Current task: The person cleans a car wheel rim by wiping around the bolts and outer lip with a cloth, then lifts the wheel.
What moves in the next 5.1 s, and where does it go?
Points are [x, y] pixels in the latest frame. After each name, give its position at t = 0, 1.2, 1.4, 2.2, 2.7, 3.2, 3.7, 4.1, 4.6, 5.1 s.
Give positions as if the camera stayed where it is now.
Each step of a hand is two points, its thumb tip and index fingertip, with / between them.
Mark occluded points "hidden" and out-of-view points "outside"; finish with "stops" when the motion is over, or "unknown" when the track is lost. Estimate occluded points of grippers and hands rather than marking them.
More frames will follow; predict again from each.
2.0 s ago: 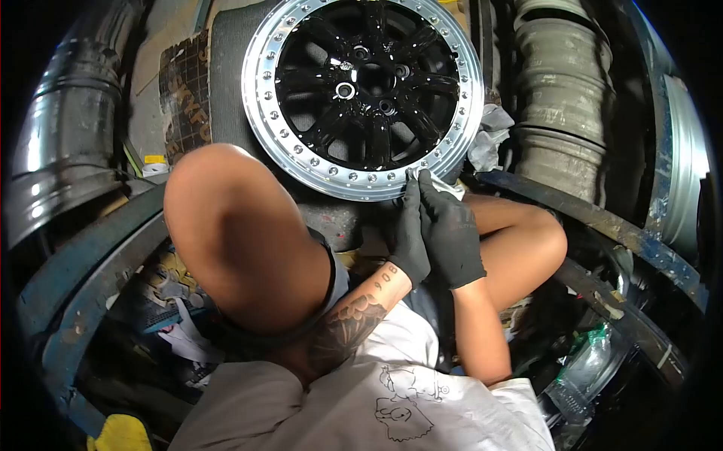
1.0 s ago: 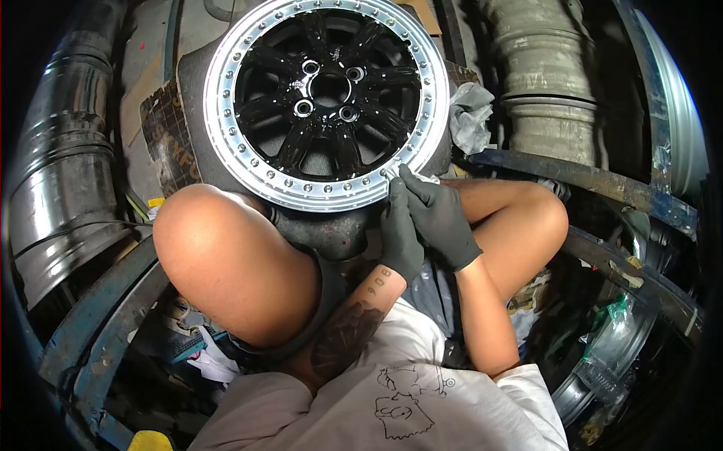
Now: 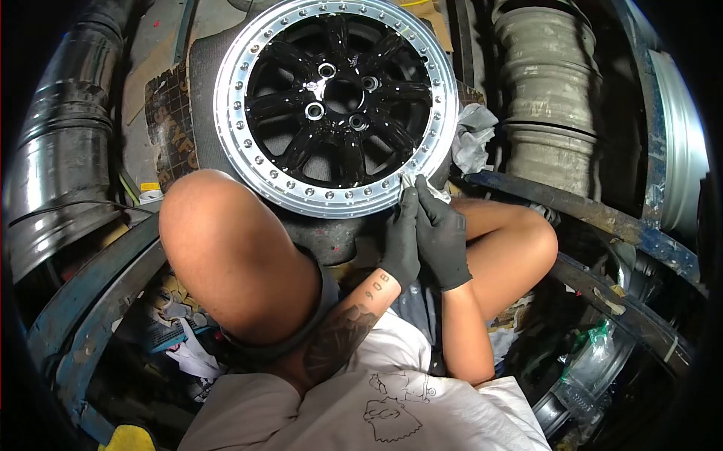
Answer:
stained white cloth: [429, 191] [437, 187] [425, 176] [438, 187] [434, 190] [433, 178] [434, 175] [437, 183] stops
left hand: [406, 190]/[424, 188] [401, 198]/[428, 186] [408, 187]/[446, 183] [402, 189]/[423, 179] [409, 190]/[427, 181] [411, 182]/[433, 177] [405, 180]/[433, 173] [407, 189]/[428, 185] [412, 185]/[445, 193] [404, 185]/[439, 197]
right hand: [416, 202]/[421, 178] [412, 204]/[415, 173] [418, 196]/[417, 177] [415, 203]/[415, 174] [419, 203]/[423, 179] [423, 193]/[420, 171] [421, 188]/[417, 164] [422, 197]/[422, 173] [425, 203]/[431, 175] [417, 204]/[422, 175]

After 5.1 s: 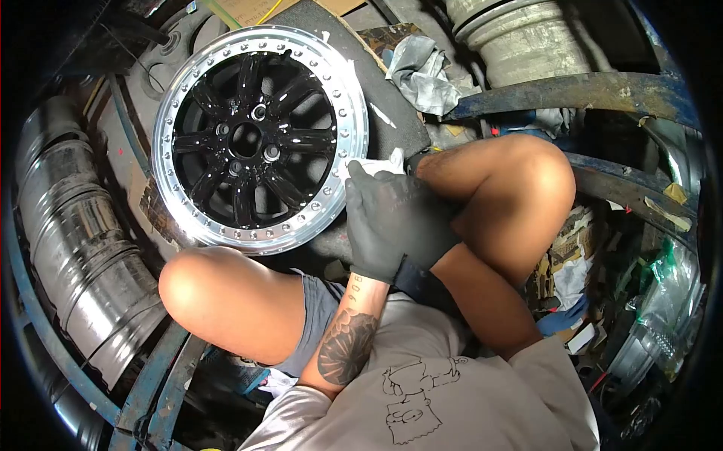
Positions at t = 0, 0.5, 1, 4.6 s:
stained white cloth: [378, 166] [359, 192] [357, 175] [364, 173]
left hand: [344, 182]/[385, 174] [342, 196]/[375, 174] [342, 192]/[366, 167] [357, 198]/[377, 173]
right hand: [361, 197]/[351, 164] [372, 207]/[349, 183] [369, 209]/[343, 185] [366, 213]/[340, 187]

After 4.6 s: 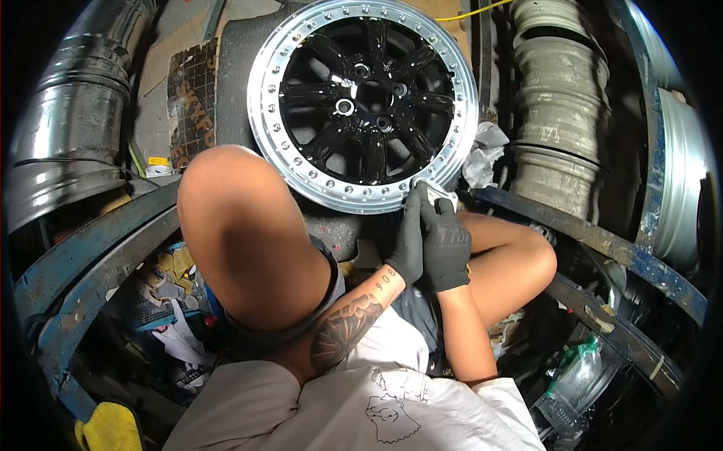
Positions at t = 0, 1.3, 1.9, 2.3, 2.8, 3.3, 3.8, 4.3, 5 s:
stained white cloth: [436, 194] [432, 191] [448, 198] [449, 194] [449, 198] [449, 199] [452, 200] [445, 206] [437, 192]
left hand: [415, 207]/[429, 199] [440, 188]/[450, 204] [432, 167]/[464, 170] [433, 172]/[459, 175] [432, 179]/[456, 181] [425, 177]/[453, 180] [432, 181]/[457, 188] [437, 179]/[453, 181] [439, 190]/[448, 188]
right hand: [423, 223]/[420, 192] [442, 201]/[434, 179] [454, 190]/[433, 177] [457, 192]/[440, 181] [457, 190]/[437, 179] [454, 190]/[429, 175] [459, 185]/[431, 167] [453, 197]/[434, 180] [441, 211]/[436, 195]

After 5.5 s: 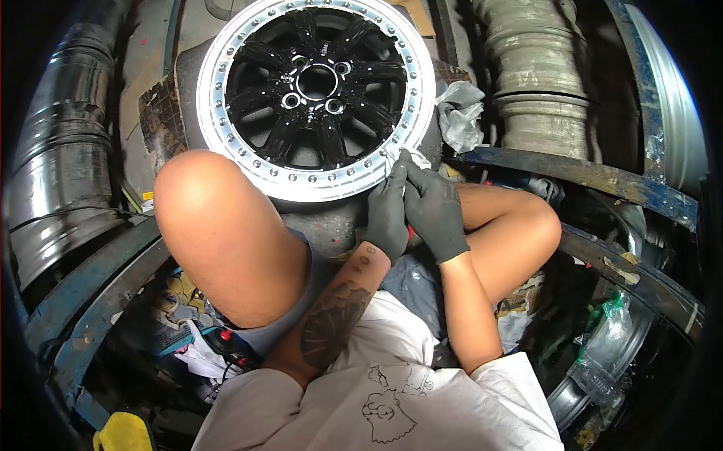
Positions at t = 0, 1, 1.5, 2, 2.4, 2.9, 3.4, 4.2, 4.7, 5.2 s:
stained white cloth: [409, 160] [417, 157] [417, 160] [415, 166] [429, 129] [401, 79] [379, 171] [354, 218] [345, 211] [409, 246]
thin brass-colored stick tool: hidden hidden hidden hidden hidden hidden hidden hidden [383, 241] [450, 247]
left hand: [399, 163]/[415, 161] [400, 162]/[416, 155] [397, 166]/[421, 162] [404, 177]/[410, 160] [418, 272]/[401, 234] [235, 43]/[243, 65] [379, 19]/[374, 10] [335, 213]/[361, 201] [327, 207]/[339, 178] [399, 272]/[407, 212]
right hand: [408, 179]/[402, 168] [411, 176]/[401, 162] [411, 175]/[404, 161] [411, 182]/[398, 166] [438, 135]/[438, 110] [414, 83]/[413, 64] [408, 165]/[395, 141] [367, 241]/[359, 209] [381, 223]/[375, 188] [427, 252]/[415, 248]

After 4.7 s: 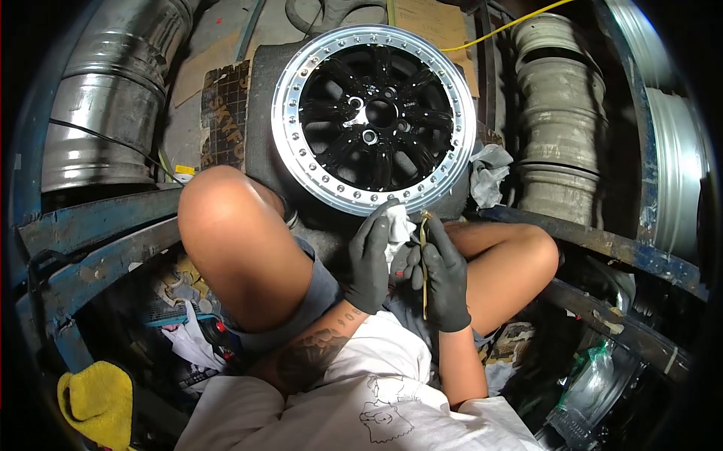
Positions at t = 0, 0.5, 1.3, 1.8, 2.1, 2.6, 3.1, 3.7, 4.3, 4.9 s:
stained white cloth: [396, 230] [446, 267] [460, 274] [458, 277] [454, 266] [416, 232] [457, 302] [463, 306] [454, 298] [454, 298]
thin brass-colored stick tool: [424, 262] [479, 273] [508, 261] [507, 252] [510, 237] [456, 248] [488, 226] hidden hidden hidden
left hand: [385, 223]/[396, 202] [433, 289]/[449, 240] [440, 258]/[446, 246] [436, 261]/[436, 257] [437, 237]/[434, 247] [411, 205]/[412, 205] [455, 271]/[448, 270] [457, 283]/[470, 268] [430, 276]/[440, 260] [427, 282]/[448, 265]
right hand: [429, 245]/[424, 218] [461, 274]/[452, 269] [490, 270]/[481, 273] [497, 261]/[482, 262] [505, 239]/[510, 215] [468, 256]/[468, 221] [488, 240]/[483, 206] [454, 310]/[439, 281] [435, 285]/[419, 256] [466, 299]/[445, 281]

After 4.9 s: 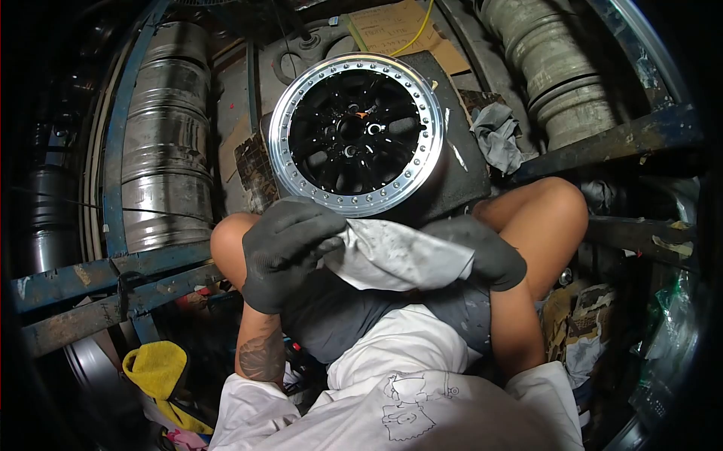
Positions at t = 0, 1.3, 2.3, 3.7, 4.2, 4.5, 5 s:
stained white cloth: [398, 256] [379, 241] [368, 220] [382, 215] [384, 214] [379, 211] [393, 224]
left hand: [340, 241]/[339, 220] [358, 220]/[355, 199] [350, 219]/[347, 206] [367, 224]/[366, 205] [379, 218]/[384, 204] [374, 217]/[370, 197] [384, 217]/[382, 199]
right hand: [431, 258]/[409, 246] [387, 247]/[375, 220] [384, 239]/[377, 209] [382, 245]/[376, 218] [393, 237]/[383, 214] [398, 228]/[391, 202] [393, 243]/[392, 213]

